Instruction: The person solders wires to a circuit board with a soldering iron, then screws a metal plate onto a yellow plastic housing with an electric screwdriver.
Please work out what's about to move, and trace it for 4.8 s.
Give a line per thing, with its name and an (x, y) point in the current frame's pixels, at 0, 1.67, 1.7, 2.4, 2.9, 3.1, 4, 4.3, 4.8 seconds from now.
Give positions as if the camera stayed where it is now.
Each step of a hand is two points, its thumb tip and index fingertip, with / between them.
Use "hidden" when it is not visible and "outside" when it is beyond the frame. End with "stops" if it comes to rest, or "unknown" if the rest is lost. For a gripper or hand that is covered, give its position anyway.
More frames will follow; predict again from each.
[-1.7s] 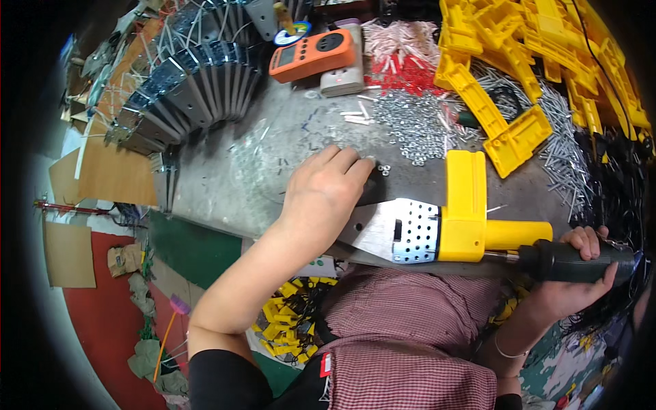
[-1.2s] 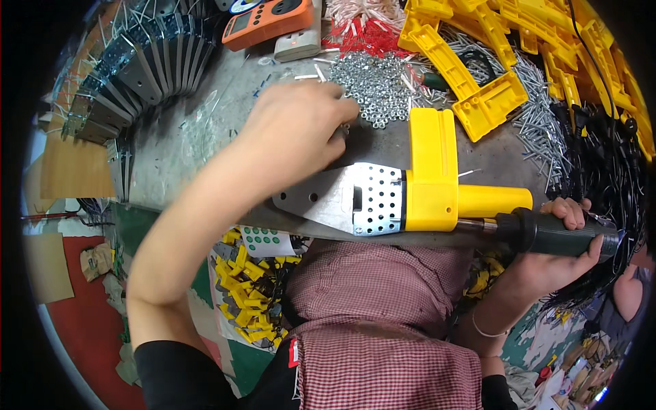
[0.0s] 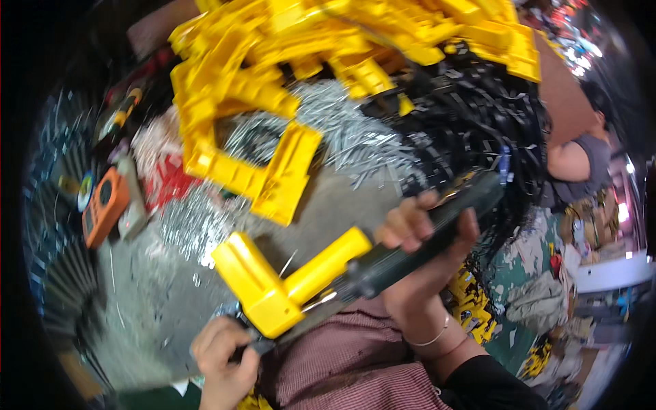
yellow plastic housing with metal plate: (266, 305) (262, 301) (262, 303) (225, 282) (231, 294) (235, 327) (225, 312) stops
dark green electric screwdriver: (415, 246) (433, 169) stops
black power cord: hidden hidden hidden (540, 82) (574, 81) (547, 142) (352, 266) (342, 239) (354, 234)
left hand: (261, 355)/(245, 333) (236, 340)/(210, 295) (251, 345)/(221, 296) (208, 330)/(168, 297) (205, 343)/(168, 321) (309, 380)/(312, 353) (273, 370)/(278, 349) (158, 260)/(160, 233) (210, 311)/(174, 278)
right hand: (481, 211)/(440, 200) (452, 191)/(460, 185) (497, 153)/(503, 149) (549, 93)/(557, 94) (571, 83)/(571, 76) (546, 213)/(495, 104) (321, 350)/(305, 342) (301, 299)/(301, 292) (273, 306)/(278, 305)

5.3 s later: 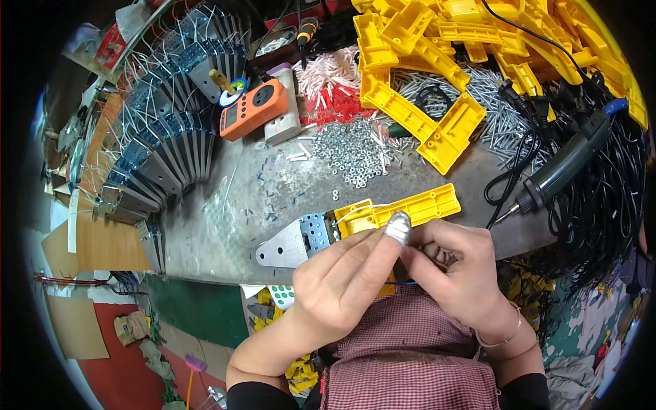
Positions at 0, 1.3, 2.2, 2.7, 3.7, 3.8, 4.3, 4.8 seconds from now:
small white insulating sleeve: hidden hidden hidden (340, 212) hidden hidden (360, 235) (402, 253)
left hand: (362, 257)/(388, 223) (364, 277)/(379, 238) (291, 161)/(304, 130) (347, 222)/(326, 180) (361, 243)/(322, 212) (363, 242)/(328, 203) (371, 244)/(331, 208) (392, 266)/(368, 210)
right hand: (404, 251)/(407, 245) (390, 280)/(400, 259) (414, 254)/(419, 241) (410, 225)/(415, 230) (405, 233)/(417, 239) (406, 239)/(413, 244) (402, 238)/(406, 239) (420, 261)/(425, 248)

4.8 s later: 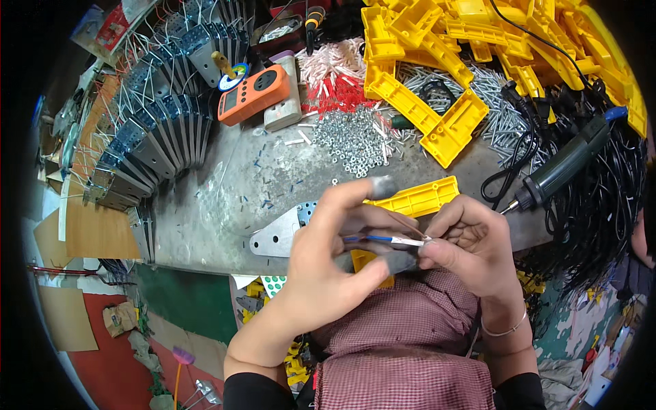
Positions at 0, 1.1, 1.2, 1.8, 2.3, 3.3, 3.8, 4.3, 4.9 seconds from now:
black power cord: (499, 189) (501, 185) (503, 186) (502, 188) (500, 193) (479, 199) (458, 199) (465, 203) (467, 205)
small indicator light with red wires: hidden hidden hidden hidden hidden (367, 185) (330, 220) (292, 216) (333, 224)
left hand: (396, 255)/(374, 196) (280, 217)/(288, 170) (305, 155)/(319, 124) (339, 125)/(347, 100) (343, 115)/(350, 88) (346, 213)/(313, 183) (326, 248)/(307, 185) (289, 227)/(284, 172) (319, 235)/(323, 190)
right hand: (424, 251)/(429, 238) (425, 246)/(401, 236) (417, 264)/(409, 253) (404, 272)/(412, 267) (401, 259)/(410, 260) (360, 209)/(359, 196) (349, 239)/(359, 232) (345, 256)/(344, 238) (371, 257)/(374, 248)

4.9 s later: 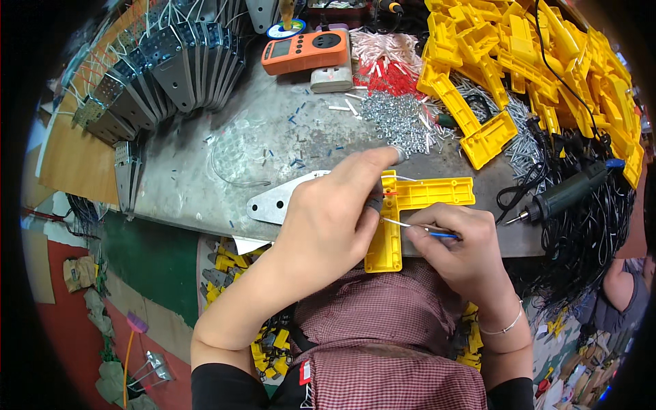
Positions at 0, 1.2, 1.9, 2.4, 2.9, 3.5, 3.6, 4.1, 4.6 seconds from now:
small indicator light with red wires: (387, 194) (380, 197) (360, 198) (364, 200) hidden hidden hidden hidden (374, 209)
left hand: (364, 204)/(390, 156) (384, 219)/(402, 159) (384, 217)/(384, 153) (383, 215)/(387, 149) (377, 221)/(418, 161) (379, 235)/(430, 203) (375, 230)/(429, 202) (383, 232)/(413, 193) (372, 227)/(367, 151)
right hand: (413, 235)/(416, 227) (423, 215)/(427, 211) (421, 198)/(417, 207) (412, 217)/(412, 203) (417, 208)/(416, 209) (412, 227)/(408, 243) (413, 237)/(408, 242) (408, 231)/(410, 222) (411, 249)/(418, 239)

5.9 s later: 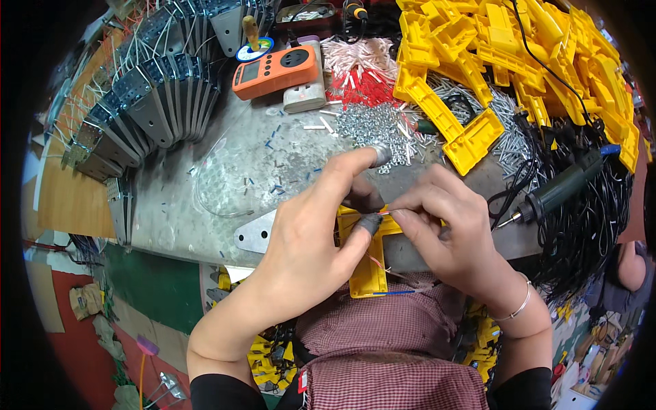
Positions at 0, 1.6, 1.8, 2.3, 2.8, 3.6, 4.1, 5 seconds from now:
black and orange soldering iron: (358, 12) (358, 12) (358, 12) (358, 12) (358, 12) (358, 12) (358, 12) (528, 146)
small indicator light with red wires: (379, 213) (383, 227) hidden hidden hidden (353, 240) stops
thin solder wire: (207, 210) (207, 210) (207, 210) (207, 210) (207, 210) hidden hidden (250, 158)
left hand: (353, 224)/(367, 156) (359, 231)/(388, 168) (362, 237)/(403, 181) (354, 239)/(392, 169) (353, 239)/(393, 169) (334, 226)/(364, 152) (213, 200)/(232, 178) (313, 239)/(325, 213)
right hand: (401, 219)/(405, 210) (397, 228)/(398, 225) (400, 230)/(402, 229) (395, 233)/(397, 224) (390, 245)/(403, 225) (399, 240)/(405, 229) (434, 194)/(435, 194) (571, 106)/(553, 94)

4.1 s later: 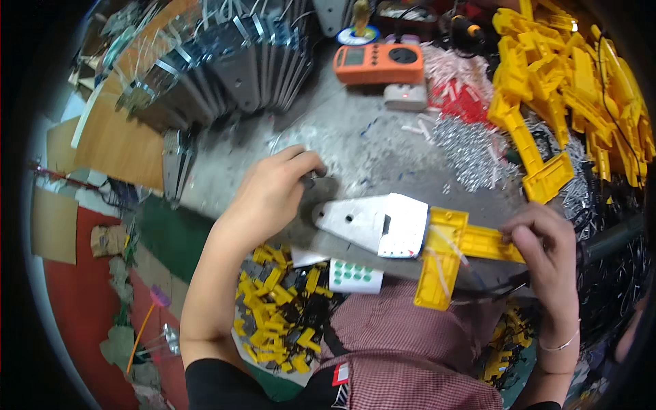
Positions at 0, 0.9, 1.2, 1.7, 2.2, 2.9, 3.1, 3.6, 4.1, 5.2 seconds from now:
black power cord: (507, 287) (507, 287) (507, 287) (507, 287) (507, 287) (507, 287) (507, 287) (507, 287) (507, 287) (554, 241)
black and orange soldering iron: (468, 31) (597, 209) (579, 249) (574, 235) (580, 238) (564, 273) (562, 271) (566, 276) (598, 256) (471, 40)
thin solder wire: hidden (369, 160) (389, 188) (392, 174) (387, 176) (408, 193) (411, 191) hidden hidden (350, 178)
left hand: (290, 186)/(315, 168) (402, 250)/(426, 230) (418, 256)/(446, 242) (425, 250)/(463, 231) (401, 248)/(452, 226) (399, 272)/(443, 253) (404, 267)/(447, 249) (370, 249)/(409, 221) (384, 274)/(414, 251) (423, 266)/(451, 251)
right hand: (512, 229)/(509, 229) (632, 184)/(621, 166) (617, 217)/(595, 212) (608, 201)/(589, 199) (614, 206)/(596, 207) (606, 242)/(586, 235) (603, 240)/(584, 232) (604, 249)/(586, 238) (632, 224)/(614, 226) (467, 291)/(479, 274)

